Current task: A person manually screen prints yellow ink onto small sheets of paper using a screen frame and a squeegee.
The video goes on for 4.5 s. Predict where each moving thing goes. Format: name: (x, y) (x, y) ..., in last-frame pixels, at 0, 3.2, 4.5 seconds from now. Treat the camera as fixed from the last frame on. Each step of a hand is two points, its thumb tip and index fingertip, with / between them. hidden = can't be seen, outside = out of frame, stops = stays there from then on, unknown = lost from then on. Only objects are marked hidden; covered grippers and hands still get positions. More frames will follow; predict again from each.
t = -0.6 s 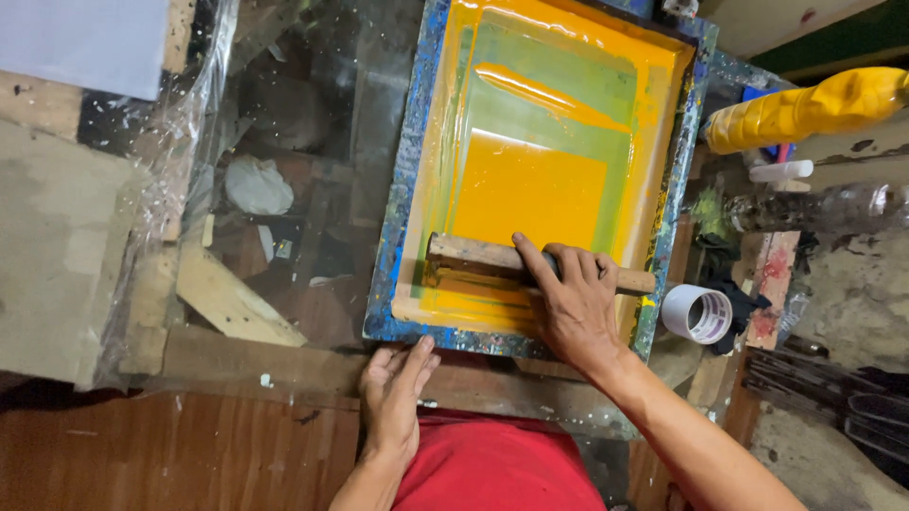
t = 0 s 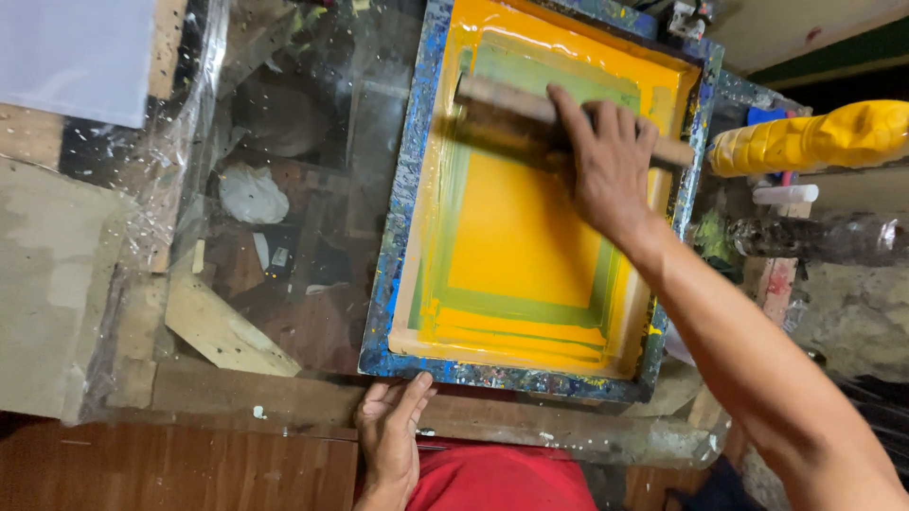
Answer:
wooden squeegee: (571, 125) (720, 343) (573, 336)
blue screen printing frame with yellow ink: (540, 196) (565, 179) (550, 206)
left hand: (426, 378)/(417, 376) (334, 460)/(314, 387) (439, 401)/(407, 417)
right hand: (557, 157)/(557, 90) (721, 393)/(761, 371) (574, 345)/(551, 298)

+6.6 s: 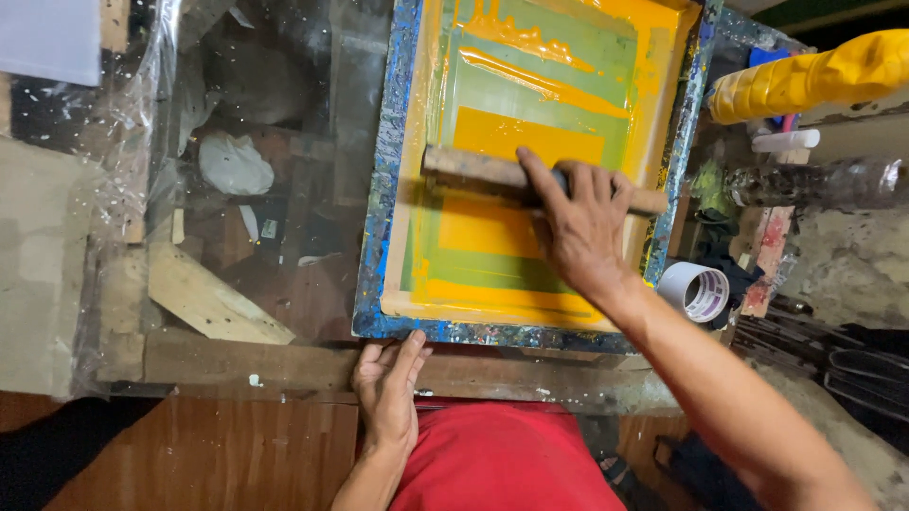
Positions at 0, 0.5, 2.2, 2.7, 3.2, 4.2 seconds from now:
wooden squeegee: (545, 183) (575, 68) hidden hidden hidden (586, 48)
clear sheet with yellow print: hidden hidden (560, 215) (359, 209) outside hidden
left hand: (417, 338)/(405, 324) (416, 354)/(400, 361) (471, 303)/(462, 304) (209, 299)/(177, 292) (202, 398)/(111, 361) (443, 359)/(423, 350)
right hand: (539, 220)/(527, 151) (563, 114)/(562, 28) unknown

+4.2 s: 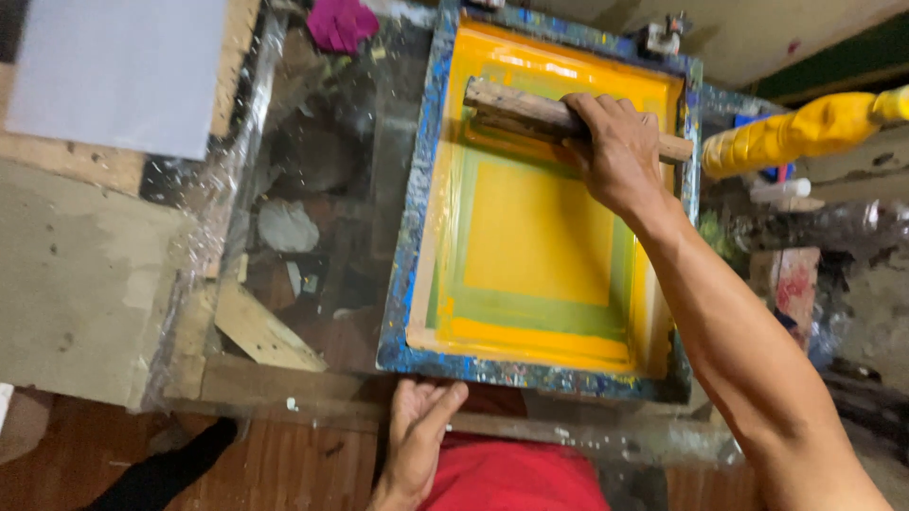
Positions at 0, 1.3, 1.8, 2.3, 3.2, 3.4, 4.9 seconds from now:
wooden squeegee: (577, 124) (570, 129) (550, 302) (549, 283) (580, 240) (678, 326) hidden
blue screen printing frame with yellow ink: (547, 206) (540, 207) (540, 207) (540, 207) (553, 206) (592, 189) (628, 114)
left hand: (460, 390)/(442, 381) (448, 381)/(430, 392) (438, 367)/(431, 368) (440, 367)/(430, 374) (456, 398)/(429, 397) (503, 427)/(476, 357) (369, 338)/(349, 345)
right hand: (563, 147)/(564, 114) (564, 144)/(555, 110) (553, 322)/(532, 271) (546, 309)/(529, 257) (597, 247)/(587, 220) (740, 340)/(761, 305) outside

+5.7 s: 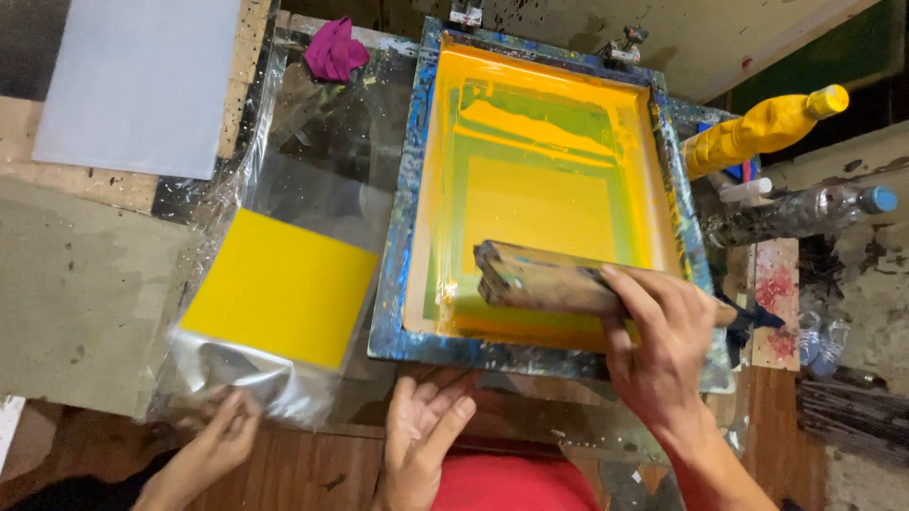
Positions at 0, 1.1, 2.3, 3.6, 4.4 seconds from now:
wooden squeegee: (596, 287) (545, 313) (539, 264) (533, 137) hidden
blue screen printing frame with yellow ink: (543, 210) (522, 215) (522, 215) (515, 210) hidden
left hand: (467, 405)/(439, 397) (454, 390)/(418, 404) (437, 370)/(434, 382) (437, 370)/(428, 374) (455, 347)/(424, 314)
right hand: (613, 301)/(611, 272) (549, 325)/(524, 290) (543, 278)/(522, 239) (525, 170)/(514, 109) unknown

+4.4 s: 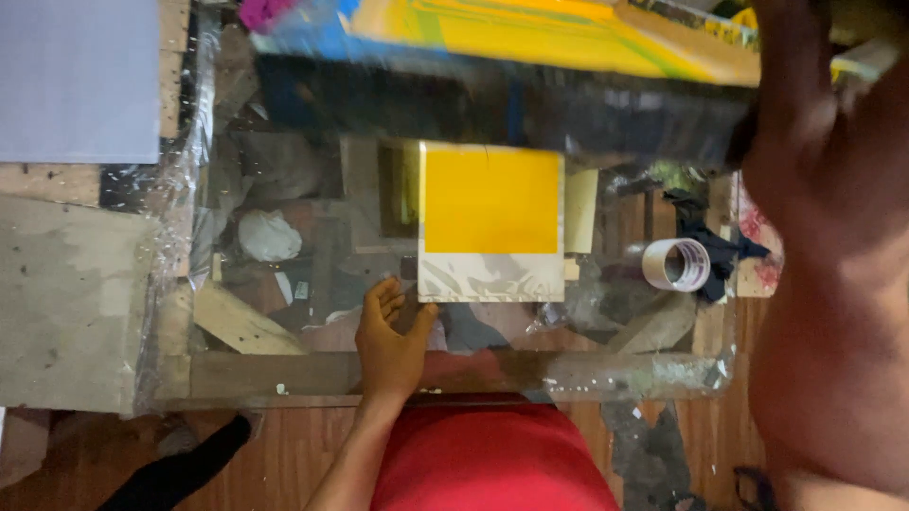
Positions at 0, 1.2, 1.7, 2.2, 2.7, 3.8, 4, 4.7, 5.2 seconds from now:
wooden squeegee: hidden hidden hidden (612, 161) (535, 139) (520, 282) (519, 279) (503, 153) (504, 237)
blue screen printing frame with yellow ink: hidden hidden hidden (526, 118) (504, 164) (491, 162) stops
clear sheet with yellow print: (491, 203) (495, 190) (311, 231) (23, 395) hidden hidden hidden hidden hidden
left hand: (429, 307)/(395, 277) (440, 283)/(434, 286) (182, 311)/(157, 310) (242, 374)/(178, 356) (434, 348)/(411, 361) (434, 344)/(414, 330) (436, 345)/(403, 364) (414, 330)/(412, 346) (416, 327)/(413, 337)

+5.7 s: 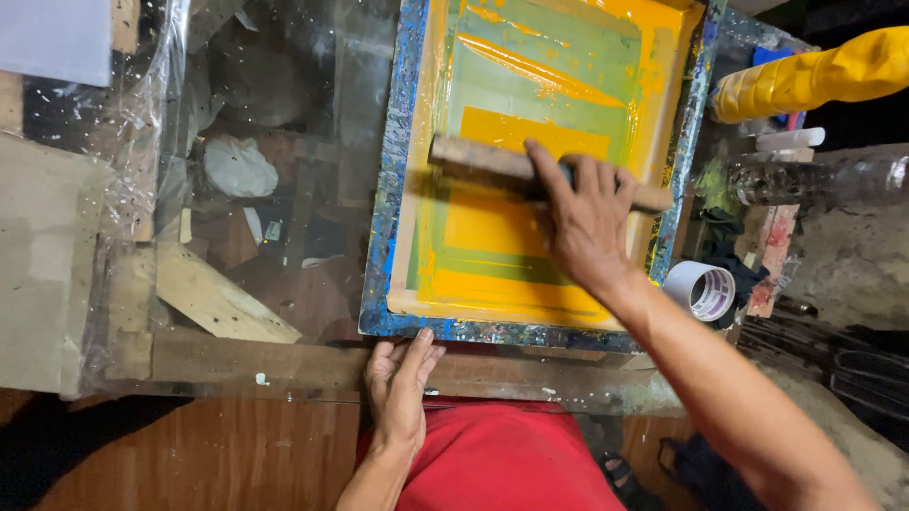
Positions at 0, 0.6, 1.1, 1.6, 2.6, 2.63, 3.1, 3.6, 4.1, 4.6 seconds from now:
wooden squeegee: (548, 175) (586, 111) (904, 276) hidden hidden hidden hidden (780, 295) (645, 155) (610, 11)
blue screen printing frame with yellow ink: (537, 159) (554, 160) (609, 114) (612, 11) (612, 15) (621, 22) (614, 64) (604, 120) (564, 166) (553, 166)
clear sheet with yellow print: (513, 294) (513, 294) (513, 294) (537, 198) (497, 186) (478, 188) (131, 213) (69, 248) stops
left hand: (426, 336)/(417, 331) (437, 350)/(427, 354) (499, 374)/(474, 319) (466, 312)/(441, 284) (387, 278)/(370, 289) (354, 275)/(337, 283) outside (258, 418)/(202, 367) (455, 379)/(408, 389) (453, 375)/(413, 385)
right hand: (540, 215)/(535, 146) (569, 146)/(590, 84) outside outside outside outside unknown

